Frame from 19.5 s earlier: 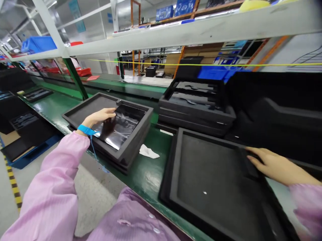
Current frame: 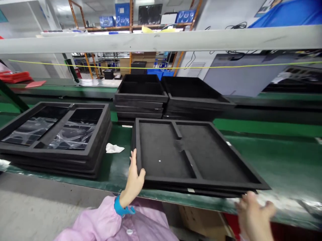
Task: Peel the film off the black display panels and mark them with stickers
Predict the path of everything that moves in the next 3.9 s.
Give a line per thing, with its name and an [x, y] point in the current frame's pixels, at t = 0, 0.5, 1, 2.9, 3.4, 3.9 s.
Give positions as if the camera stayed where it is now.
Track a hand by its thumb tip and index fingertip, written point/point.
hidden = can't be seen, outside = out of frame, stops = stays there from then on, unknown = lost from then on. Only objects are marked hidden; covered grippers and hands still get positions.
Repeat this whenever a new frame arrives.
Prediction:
black display panel: hidden [158, 153] [156, 154] [142, 167] [142, 162] [150, 182]
black foam tray: [186, 152] [213, 156] [250, 162] hidden hidden hidden
left hand: [145, 170]/[138, 150] [151, 156]/[150, 149] [150, 157]/[145, 144] [130, 177]/[114, 140] [125, 186]/[117, 142] [128, 157]/[127, 139]

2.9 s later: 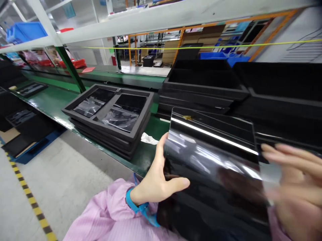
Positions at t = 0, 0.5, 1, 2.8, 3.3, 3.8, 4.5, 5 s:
black display panel: [214, 177] [225, 173] [215, 197] [255, 188] [225, 195] [205, 178] [200, 164] [200, 164]
left hand: [196, 182]/[168, 133] [207, 195]/[173, 136] [186, 156]/[180, 135] [181, 129]/[189, 126] [176, 136]/[196, 138] [181, 152]/[181, 132] [175, 153]/[173, 136] [180, 157]/[166, 132]

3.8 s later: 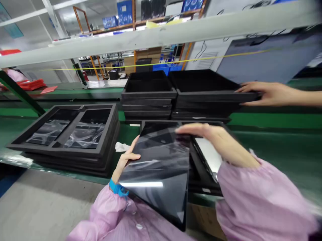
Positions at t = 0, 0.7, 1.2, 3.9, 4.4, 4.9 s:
black display panel: [158, 167] [160, 156] [156, 157] [148, 164] outside [51, 125]
left hand: [140, 152]/[139, 134] [141, 154]/[138, 138] [141, 156]/[129, 137] [126, 181]/[115, 146] outside [55, 126]/[64, 116]
right hand: [199, 117]/[182, 124] [198, 96]/[199, 99] [170, 116]/[167, 115] unknown

